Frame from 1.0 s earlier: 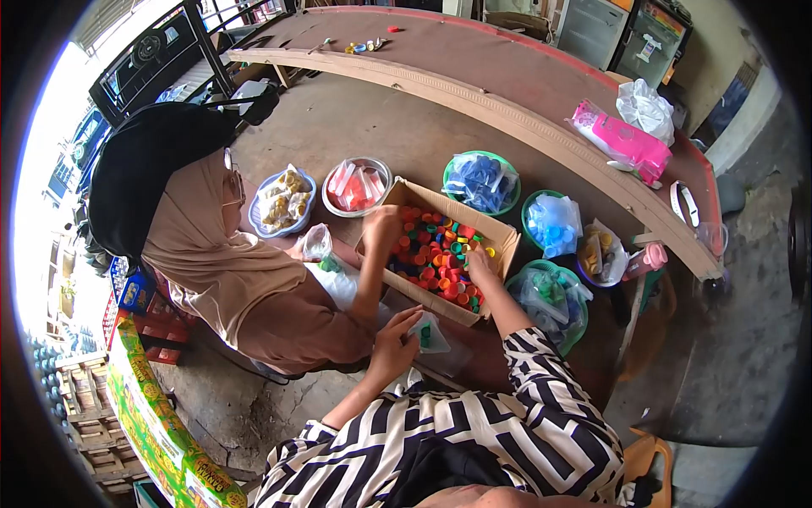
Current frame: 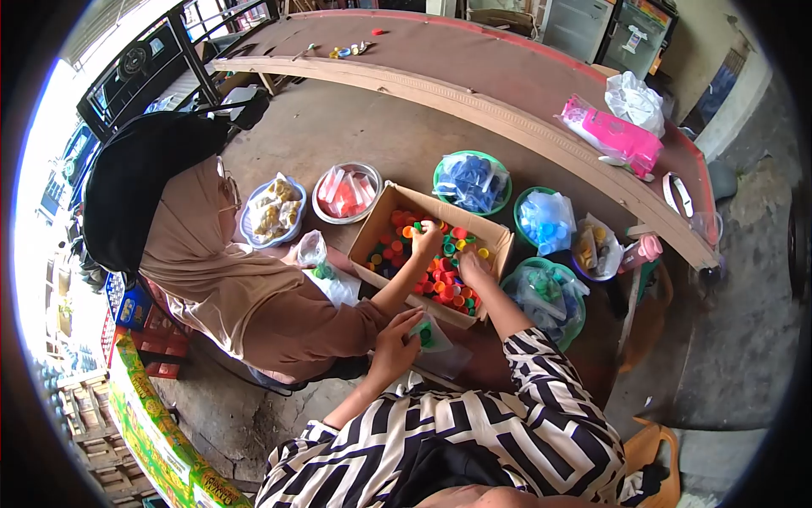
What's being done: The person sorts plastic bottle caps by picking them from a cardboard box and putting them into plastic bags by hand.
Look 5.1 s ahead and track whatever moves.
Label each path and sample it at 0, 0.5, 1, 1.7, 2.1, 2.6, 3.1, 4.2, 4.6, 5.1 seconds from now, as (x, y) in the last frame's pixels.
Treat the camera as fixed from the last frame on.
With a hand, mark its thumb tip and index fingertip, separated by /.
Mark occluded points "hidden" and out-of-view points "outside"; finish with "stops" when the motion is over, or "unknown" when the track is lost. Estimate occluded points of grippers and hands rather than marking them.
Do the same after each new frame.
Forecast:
teal bottle cap: hidden (451, 274) hidden hidden (466, 307) hidden hidden hidden hidden hidden
right hand: (461, 255)/(460, 255) (457, 275)/(456, 272) (472, 263)/(469, 261) (456, 260)/(462, 257) (451, 308)/(449, 301) (477, 247)/(476, 245) (481, 259)/(481, 259) (457, 302)/(460, 289) (457, 261)/(452, 259) (460, 258)/(460, 259)

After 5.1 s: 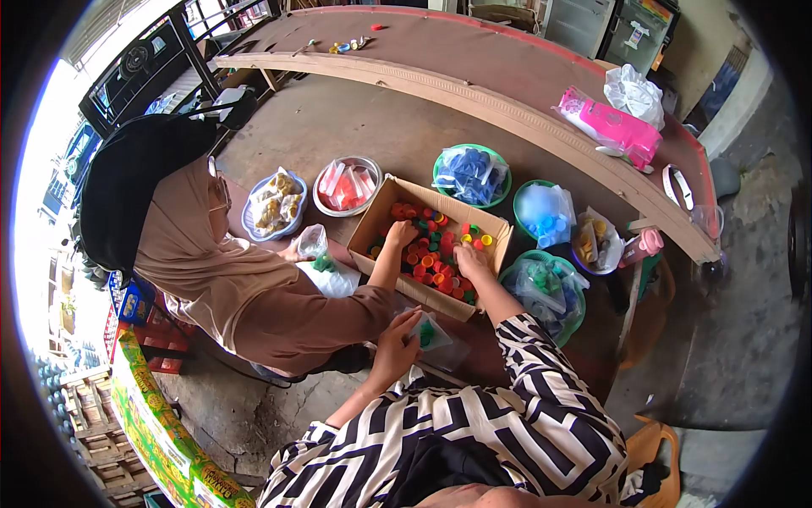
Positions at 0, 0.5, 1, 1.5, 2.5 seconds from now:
right hand: (459, 250)/(459, 251) (449, 304)/(445, 294) (467, 284)/(468, 284) (458, 283)/(463, 282) (458, 265)/(462, 254)

